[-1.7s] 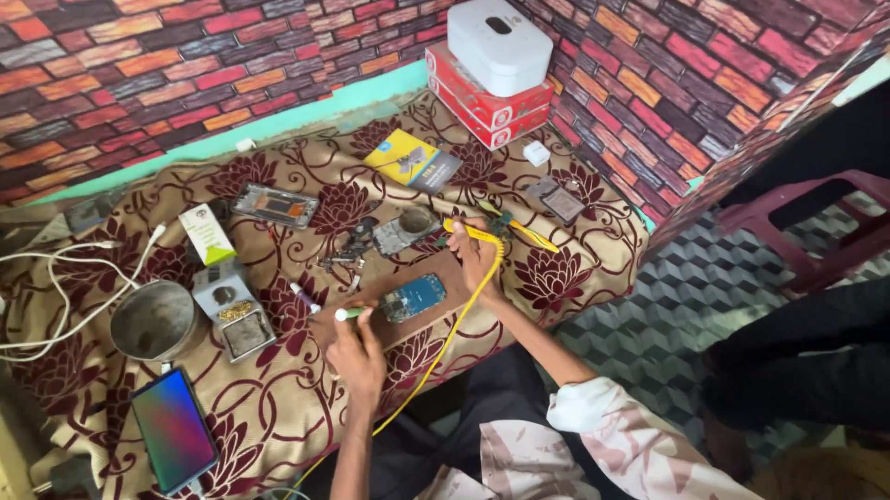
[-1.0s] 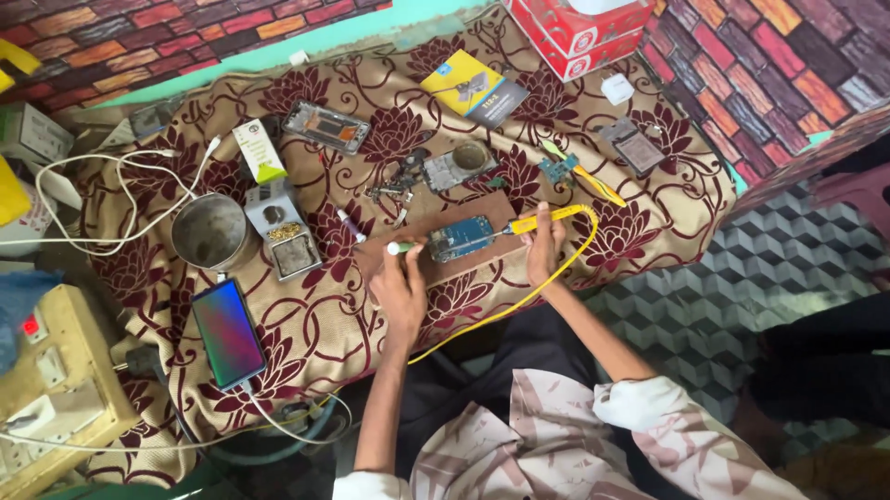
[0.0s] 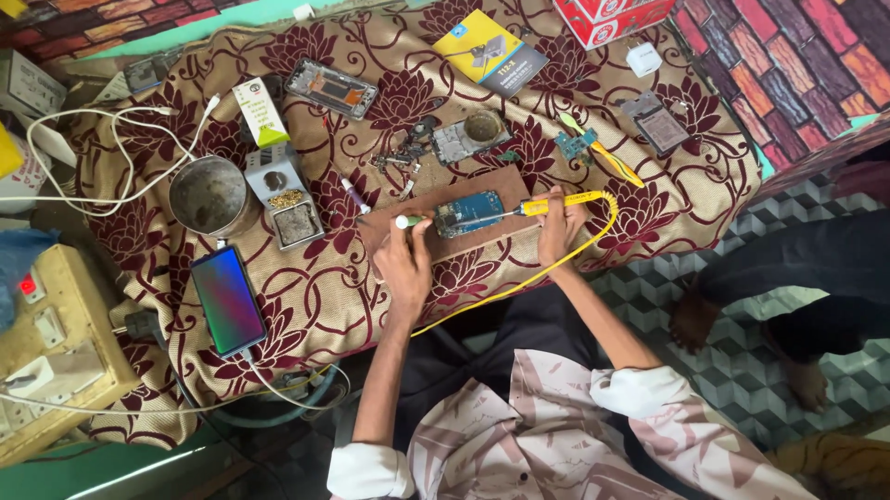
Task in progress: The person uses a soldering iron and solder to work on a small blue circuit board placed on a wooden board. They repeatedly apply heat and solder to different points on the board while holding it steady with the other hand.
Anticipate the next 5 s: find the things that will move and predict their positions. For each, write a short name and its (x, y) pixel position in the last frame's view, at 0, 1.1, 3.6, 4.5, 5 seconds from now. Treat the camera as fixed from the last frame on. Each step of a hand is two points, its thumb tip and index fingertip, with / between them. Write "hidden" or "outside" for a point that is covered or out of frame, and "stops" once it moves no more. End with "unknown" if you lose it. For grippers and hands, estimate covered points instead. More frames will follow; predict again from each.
yellow soldering iron: (537, 207) (486, 184) (410, 182) (425, 188) (456, 183)
green screwdriver with white cap: (413, 221) (410, 252) (406, 242) stops
left hand: (419, 221)/(418, 214) (389, 254)/(419, 239) (410, 168)/(420, 167) (426, 171)/(439, 171) (468, 182)/(472, 139)
right hand: (554, 185)/(533, 200) (462, 187)/(482, 194) outside (726, 364)/(718, 319) (452, 199)/(454, 184)

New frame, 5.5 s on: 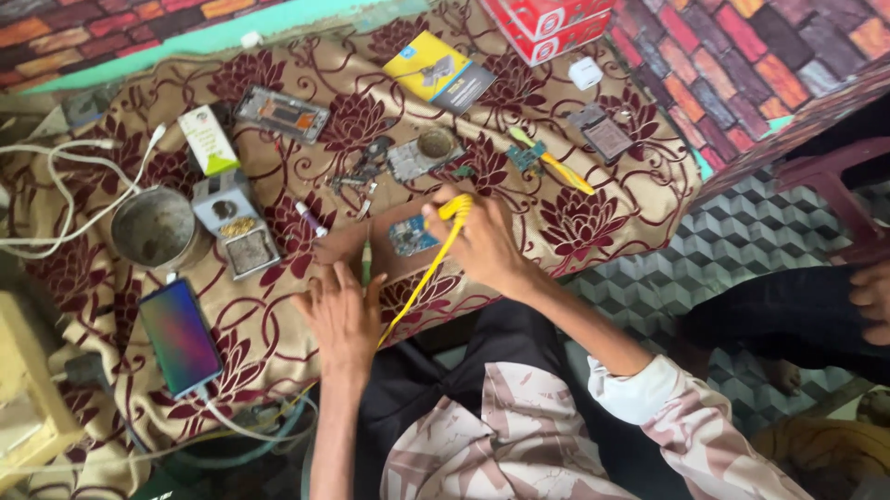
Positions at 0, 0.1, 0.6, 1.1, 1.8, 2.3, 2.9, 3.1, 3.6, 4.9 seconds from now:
yellow soldering iron: (449, 210) (461, 210) (472, 218) (488, 220) (512, 206) (501, 150) (526, 194) (523, 212) (511, 202) (521, 213)
green screwdriver with white cap: (366, 261) (366, 261) (352, 245) (357, 234) (363, 240) (368, 240) (368, 244) (362, 245) (359, 251) (372, 268)
left hand: (377, 277)/(341, 259) (373, 276)/(345, 266) (339, 255)/(336, 253) (344, 235)/(349, 229) (363, 239)/(340, 210) (371, 250)/(337, 211) (372, 251)/(328, 217) (367, 254)/(322, 216) (359, 260)/(320, 230) (373, 267)/(365, 254)
right hand: (427, 212)/(435, 216) (437, 209)/(446, 218) (478, 206)/(477, 215) (493, 206)/(485, 215) (527, 192)/(513, 198) (507, 137)/(499, 144) (538, 195)/(523, 184) (544, 203)/(517, 202) (528, 197)/(505, 192) (546, 213)/(518, 214)

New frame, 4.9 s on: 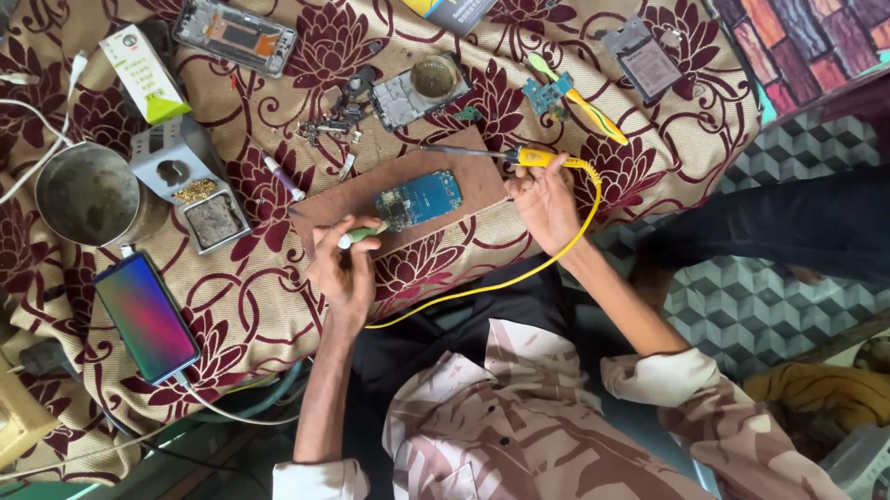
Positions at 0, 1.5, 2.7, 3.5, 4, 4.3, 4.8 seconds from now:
yellow soldering iron: (534, 158) (530, 156) (521, 164) (510, 189) stops
left hand: (364, 227)/(353, 215) (337, 227)/(331, 210) (361, 218)/(329, 194) (356, 230)/(313, 200) (364, 228)/(318, 202) (364, 226)/(324, 200) (364, 228)/(331, 200)
right hand: (564, 158)/(531, 160) (559, 156)/(530, 158) (539, 168)/(520, 152) (528, 184)/(509, 183) (523, 186)/(507, 187) stops

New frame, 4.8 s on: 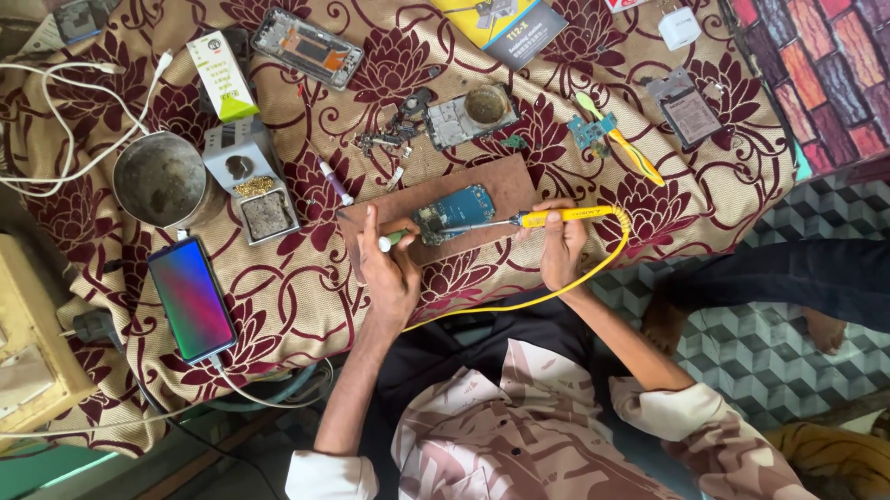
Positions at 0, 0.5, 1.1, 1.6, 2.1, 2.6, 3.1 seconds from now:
yellow soldering iron: (535, 218) (536, 221) (526, 219) (486, 214) (473, 185) (480, 207) (498, 203)
green screwdriver with white cap: (395, 239) (396, 240) (401, 233) (409, 227) (395, 214) (396, 217) (399, 221)
left hand: (398, 237)/(373, 208) (399, 239)/(376, 208) (402, 230)/(378, 199) (407, 233)/(381, 191) (399, 222)/(362, 181) (398, 224)/(363, 183) (403, 227)/(367, 187)
right hand: (552, 213)/(538, 212) (552, 213)/(537, 214) (533, 209)/(534, 219) (465, 211)/(487, 216) (443, 185)/(467, 195) (451, 202)/(475, 216) (471, 195)/(493, 215)

